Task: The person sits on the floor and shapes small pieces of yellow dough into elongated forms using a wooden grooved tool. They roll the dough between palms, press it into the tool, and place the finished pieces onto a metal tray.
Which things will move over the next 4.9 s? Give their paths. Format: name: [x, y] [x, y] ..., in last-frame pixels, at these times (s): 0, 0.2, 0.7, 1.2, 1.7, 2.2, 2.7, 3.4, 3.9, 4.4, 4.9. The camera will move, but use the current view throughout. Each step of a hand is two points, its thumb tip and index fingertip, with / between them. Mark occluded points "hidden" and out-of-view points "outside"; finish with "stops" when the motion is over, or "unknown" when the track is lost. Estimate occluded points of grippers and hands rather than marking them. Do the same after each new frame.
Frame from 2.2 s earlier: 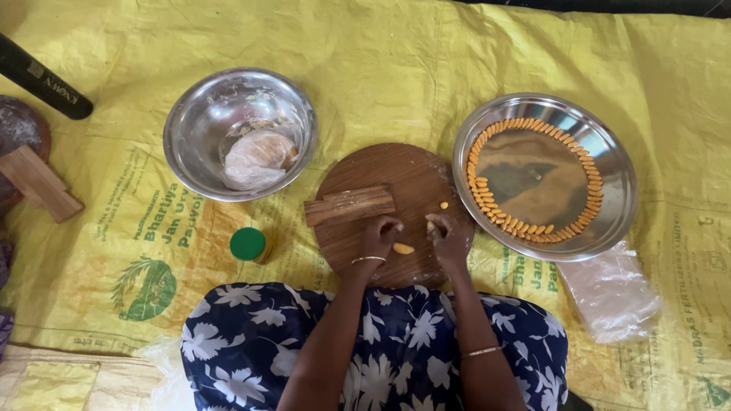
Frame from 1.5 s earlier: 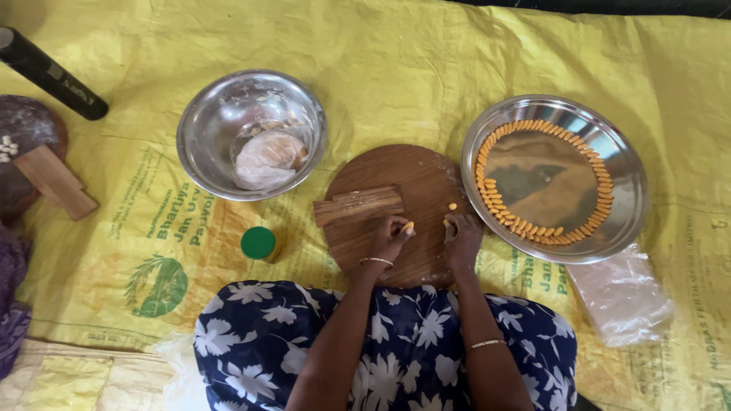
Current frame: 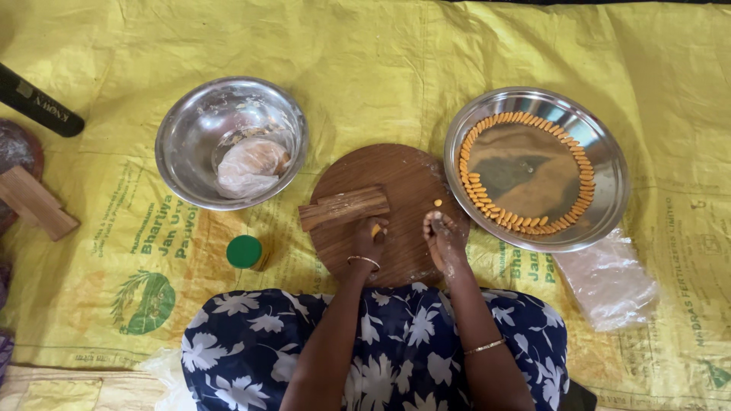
larger yellow dough lump: [376, 229] [375, 230] [374, 233] [373, 233] [373, 232] [382, 234] [392, 237] [377, 222] [368, 229] stops
left hand: [383, 231]/[384, 223] [382, 231]/[384, 223] [381, 233]/[382, 225] [382, 232]/[382, 225] [381, 232]/[382, 225] [377, 225]/[383, 221] [394, 228]/[389, 227] [375, 221]/[376, 218] [383, 230]/[382, 225] [375, 228]/[378, 217] [404, 241]/[407, 226]
right hand: [433, 214]/[427, 217] [436, 218]/[428, 216] [430, 218]/[429, 210] [435, 215]/[433, 206] [441, 222]/[442, 218] [450, 223]/[443, 212] [394, 243]/[396, 227] [384, 226]/[380, 217] [384, 238]/[384, 229] [440, 229]/[434, 223] [409, 234]/[409, 236]

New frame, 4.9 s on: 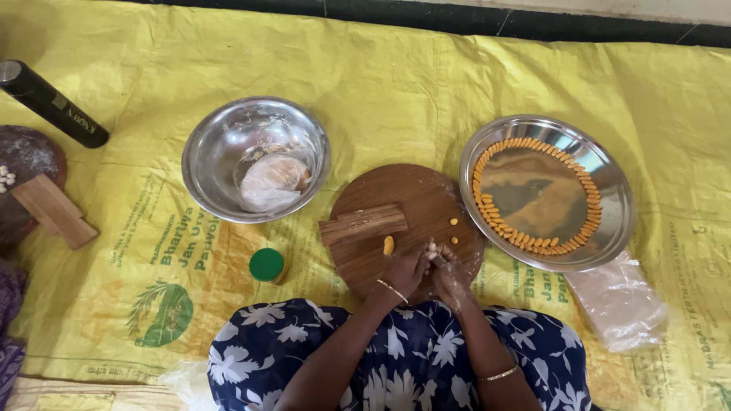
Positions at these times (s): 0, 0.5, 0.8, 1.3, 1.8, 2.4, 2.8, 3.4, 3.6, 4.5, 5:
left hand: [428, 257]/[429, 243] [436, 265]/[440, 234] [455, 246]/[437, 211] [481, 235]/[463, 203] [491, 249]/[478, 210] [492, 255]/[481, 217] [462, 232]/[448, 204] [482, 261]/[470, 232] [477, 241]/[466, 210] [459, 236]/[439, 204] [463, 242]/[448, 207]
right hand: [429, 251]/[429, 252] [463, 231]/[433, 226] [457, 242]/[426, 227] [481, 238]/[447, 222] [498, 243]/[447, 220] [516, 234]/[470, 210] [490, 236]/[439, 220] [499, 240]/[454, 218] [473, 239]/[421, 222] [469, 240]/[425, 225] [468, 237]/[435, 228]

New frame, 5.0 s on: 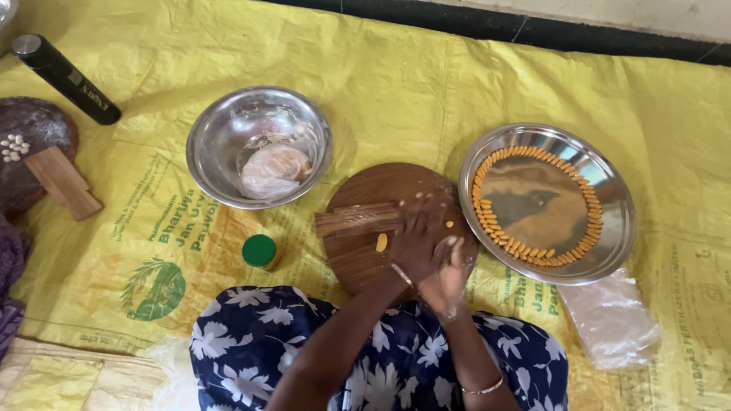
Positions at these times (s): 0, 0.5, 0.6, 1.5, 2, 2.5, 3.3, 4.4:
larger yellow dough lump: [382, 242] [382, 242] [382, 242] [394, 241] [400, 241] [394, 240] [398, 244] [389, 236]
small yellow dough ball: hidden [428, 245] [447, 239] [441, 237] stops
left hand: [458, 245]/[447, 208] [393, 218]/[391, 208] [383, 226]/[383, 220] [393, 252]/[393, 240] [398, 236]/[401, 237] [407, 244]/[402, 241] [410, 250]/[408, 244] [400, 238]/[400, 236]
right hand: [463, 240]/[433, 229] [436, 241]/[426, 237] [445, 237]/[442, 231] [441, 246]/[439, 236] [405, 249]/[408, 234] [406, 250]/[407, 239] [414, 254]/[413, 239] [430, 237]/[421, 241]

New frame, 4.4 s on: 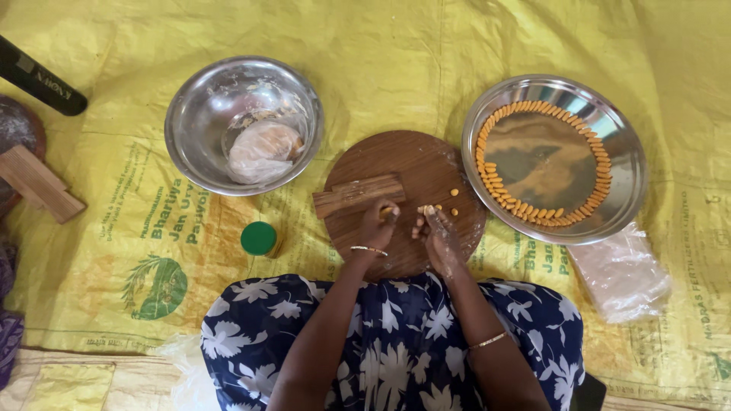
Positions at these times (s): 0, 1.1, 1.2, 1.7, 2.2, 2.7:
left hand: [396, 212]/[396, 210] [404, 225]/[407, 212] [404, 224]/[408, 210] [450, 212]/[431, 182] [476, 232]/[464, 197] [474, 255]/[465, 214]
right hand: [428, 210]/[419, 214] [422, 209]/[405, 226] [433, 204]/[408, 217] [446, 215]/[411, 197] [450, 210]/[402, 194] [468, 200]/[429, 182]

